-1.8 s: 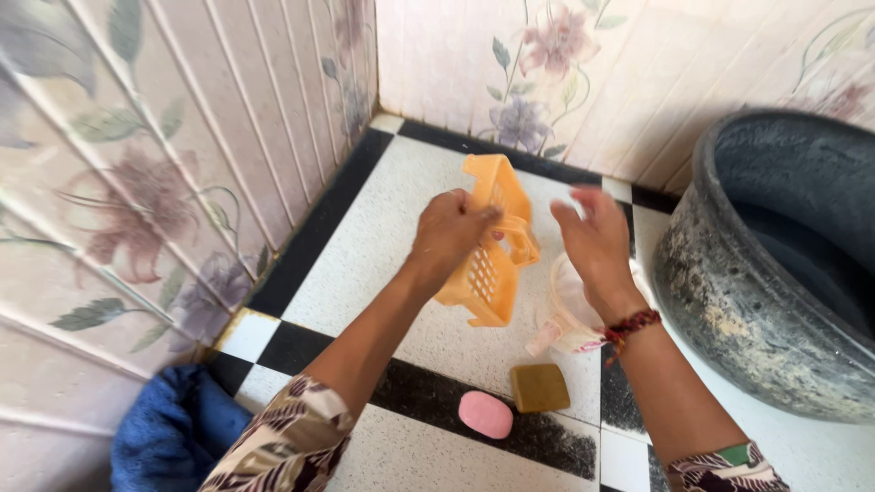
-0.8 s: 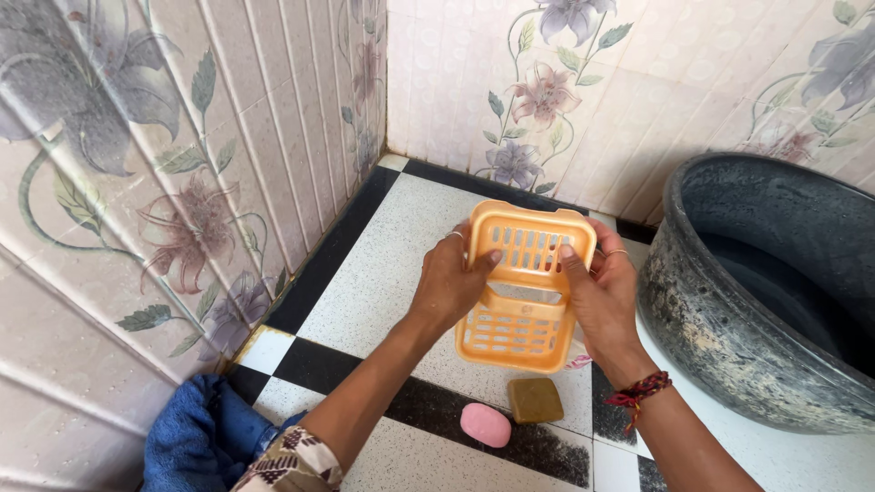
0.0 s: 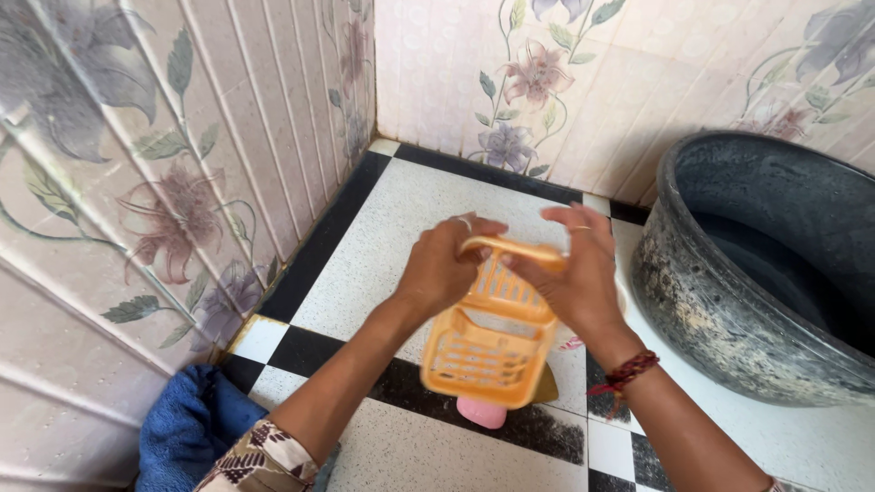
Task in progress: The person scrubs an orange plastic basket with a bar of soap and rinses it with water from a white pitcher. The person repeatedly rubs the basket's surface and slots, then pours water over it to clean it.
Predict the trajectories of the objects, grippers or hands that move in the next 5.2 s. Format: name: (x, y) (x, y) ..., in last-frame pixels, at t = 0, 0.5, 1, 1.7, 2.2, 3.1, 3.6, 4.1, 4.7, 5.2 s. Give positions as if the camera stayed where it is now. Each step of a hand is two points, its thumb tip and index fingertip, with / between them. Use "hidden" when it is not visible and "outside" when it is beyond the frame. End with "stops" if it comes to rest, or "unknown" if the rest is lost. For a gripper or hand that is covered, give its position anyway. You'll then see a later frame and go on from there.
orange plastic soap basket: (496, 323) (507, 304) (483, 310) (494, 266) (497, 274) (499, 253) (497, 258) (483, 250) (475, 234) (492, 267)
left hand: (483, 251)/(499, 228) (479, 244)/(497, 220) (493, 257)/(487, 217) (499, 227)/(479, 218) (501, 238)/(476, 223) (553, 265)/(535, 251) (526, 264)/(546, 278) (520, 233)/(530, 285) (485, 211)/(488, 209) (499, 225)/(496, 246)
right hand: (508, 259)/(545, 223) (547, 244)/(576, 219) (524, 292)/(516, 284) (511, 279)/(507, 264) (519, 274)/(509, 263) (559, 231)/(551, 228) (546, 231)/(540, 229) (528, 233)/(520, 229) (505, 236)/(492, 228) (593, 264)/(580, 259)

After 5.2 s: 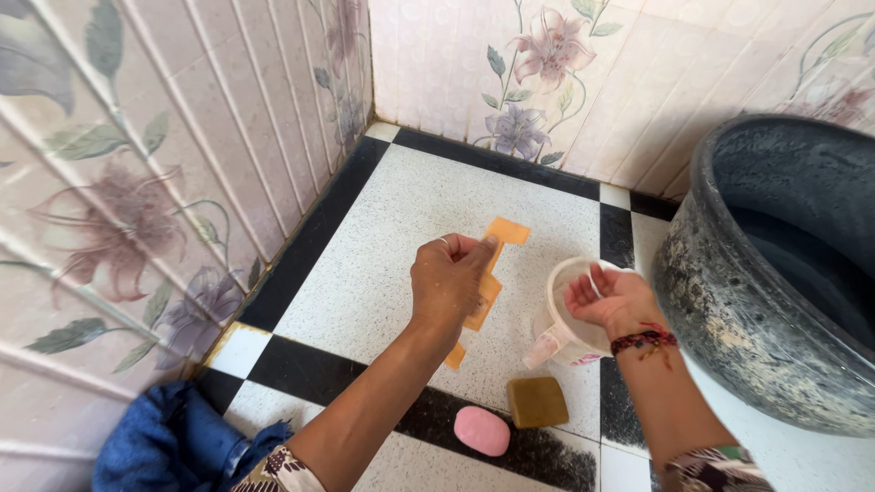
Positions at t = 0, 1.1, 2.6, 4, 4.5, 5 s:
orange plastic soap basket: (484, 287) (492, 285) (486, 263) (503, 260) (496, 275) (490, 267)
left hand: (494, 238)/(490, 262) (504, 260)/(499, 258) (578, 277)/(546, 249) (565, 250)/(551, 305) (559, 232)/(527, 218) (532, 232)/(552, 264)
right hand: (604, 273)/(589, 266) (601, 300)/(587, 293) (566, 224)/(525, 221) (577, 229)/(549, 230) (556, 254)/(532, 248) (555, 252)/(528, 240)

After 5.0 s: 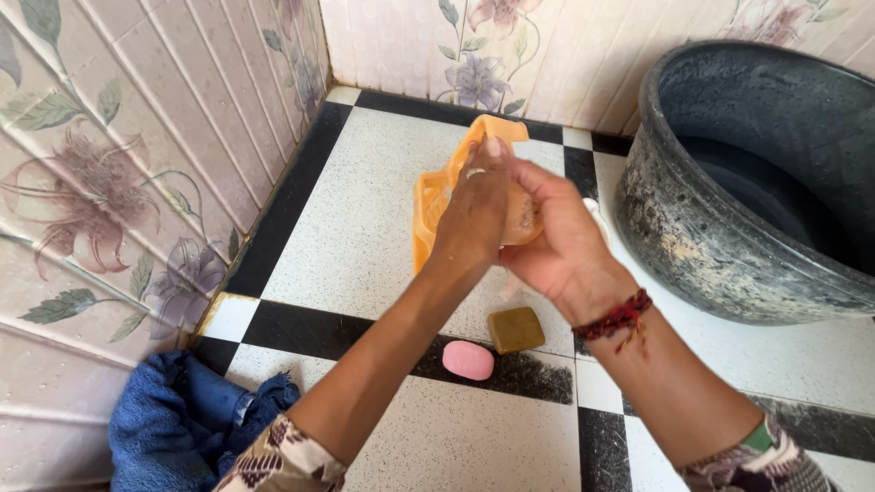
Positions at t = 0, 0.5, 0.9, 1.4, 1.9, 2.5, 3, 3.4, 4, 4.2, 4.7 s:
orange plastic soap basket: (462, 191) (455, 197) (455, 191) (470, 181) (468, 168) (449, 178) (482, 171) (479, 183) (450, 193) (483, 182) (476, 181)
left hand: (496, 154)/(519, 187) (505, 173)/(510, 207) (492, 156)/(516, 205) (507, 165)/(524, 164) (490, 139)/(513, 167) (484, 130)/(512, 171) (519, 156)/(535, 169) (511, 159)/(529, 166) (489, 125)/(489, 131) (520, 180)/(543, 192) (510, 169)/(534, 200)
right hand: (516, 164)/(493, 160) (507, 152)/(484, 160) (508, 147)/(485, 148) (513, 124)/(494, 136) (508, 132)/(482, 133) (492, 147)/(470, 151) (520, 117)/(501, 134) (524, 134)/(504, 145) (509, 156)/(486, 155) (526, 129)/(506, 137) (516, 133)/(495, 145)

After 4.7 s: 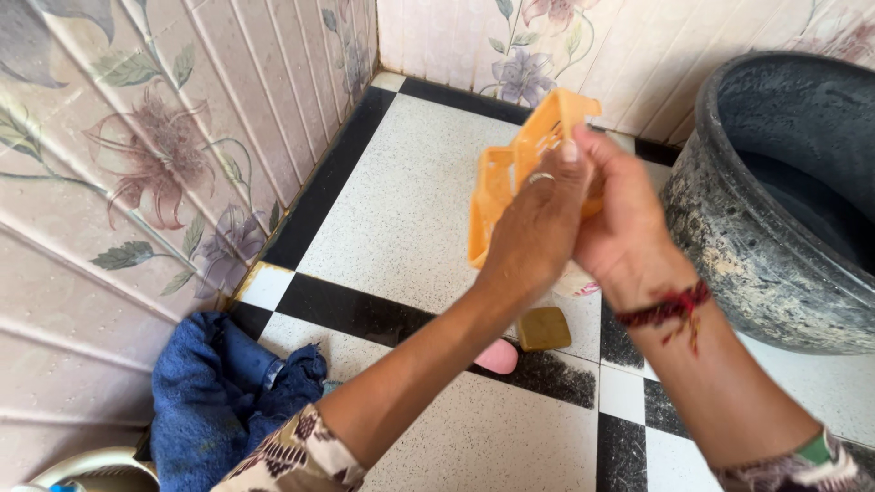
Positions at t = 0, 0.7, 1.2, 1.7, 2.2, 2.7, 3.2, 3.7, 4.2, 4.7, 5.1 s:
orange plastic soap basket: (525, 172) (529, 169) (524, 213) (485, 213) (495, 208) (482, 211) (451, 221) (507, 223) (480, 245) stops
white plastic pitcher: (578, 277) (578, 277) (578, 277) (578, 277) (578, 277) (593, 229) (553, 189) (549, 117) (581, 154) (864, 69) (813, 202)
left hand: (565, 163)/(578, 198) (592, 160)/(587, 200) (532, 180)/(507, 133) (494, 184)/(476, 156) (506, 180)/(487, 155) (495, 185)/(479, 156) (453, 183)/(429, 161) (478, 164)/(466, 157) (443, 228)/(418, 223) (874, 83)/(858, 20) (791, 187)/(772, 176)
right hand: (574, 127)/(547, 138) (595, 121)/(557, 125) (596, 148)/(566, 168) (602, 227)/(589, 223) (588, 120)/(565, 121) (545, 252)/(560, 264) (592, 224)/(564, 209) (574, 169)/(573, 166) (625, 159)/(613, 146) outside (832, 215)/(822, 195)

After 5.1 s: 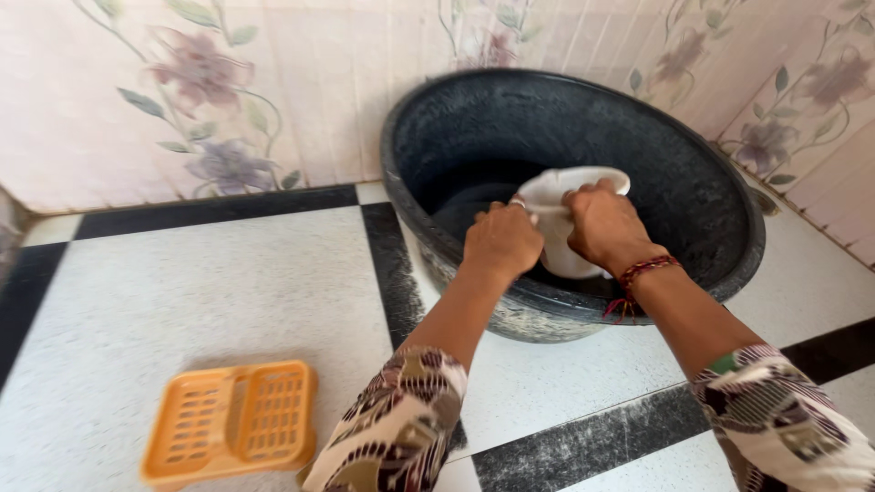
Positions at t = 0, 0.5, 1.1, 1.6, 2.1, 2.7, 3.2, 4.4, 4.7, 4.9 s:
orange plastic soap basket: (232, 421) (232, 421) (232, 421) (232, 421) (232, 421) (232, 421) (260, 406) (226, 396) (137, 386) outside
white plastic pitcher: (567, 219) (589, 244) (580, 233) (558, 158) (311, 292) (357, 360) (353, 397) stops
left hand: (534, 221)/(520, 209) (564, 266)/(563, 219) (571, 243)/(565, 202) (502, 213)/(516, 76) (318, 308)/(273, 267) (359, 392)/(339, 375) (248, 392)/(233, 362) (245, 355)/(242, 357) (132, 337)/(124, 373) outside
right hand: (584, 229)/(570, 210) (587, 283)/(585, 278) (575, 269)/(575, 268) (580, 180)/(563, 156) (368, 308)/(345, 286) (403, 395)/(399, 389) (416, 320)/(407, 322) (205, 350)/(211, 343) (206, 369)/(262, 313) (90, 427)/(141, 402)

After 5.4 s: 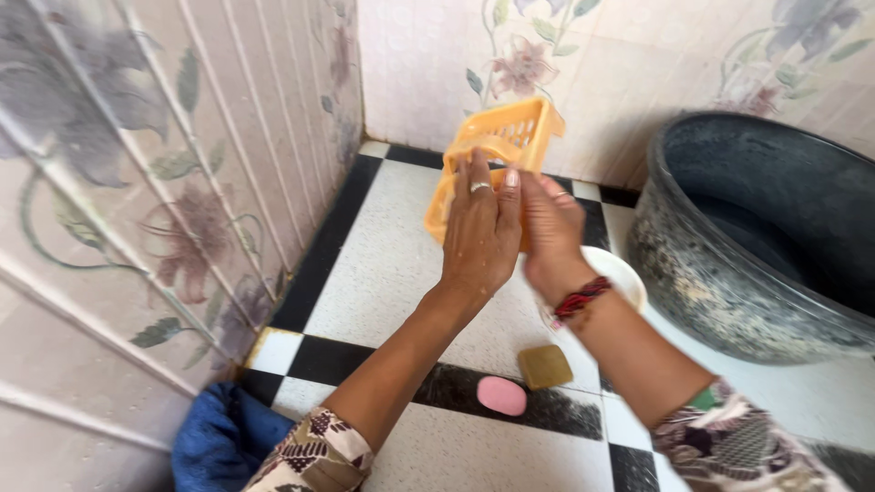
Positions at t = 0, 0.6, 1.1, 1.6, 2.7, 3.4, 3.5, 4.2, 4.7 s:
orange plastic soap basket: (492, 167) (574, 176) (612, 177) (626, 169) (625, 182) (610, 185) (606, 184) (582, 202) (522, 202)
left hand: (511, 174)/(486, 171) (552, 179)/(531, 187) (592, 206)/(573, 195) (614, 239)/(601, 211) (581, 246)/(572, 237) (545, 214)/(526, 195) (572, 266)/(566, 243) (531, 227)/(510, 224) (505, 215)/(508, 220)
right hand: (516, 168)/(507, 169) (556, 185)/(535, 165) (595, 190)/(575, 174) (597, 179)/(583, 171) (594, 192)/(590, 176) (577, 206)/(574, 182) (578, 200)/(574, 182) (577, 216)/(562, 203) (546, 218)/(590, 188)

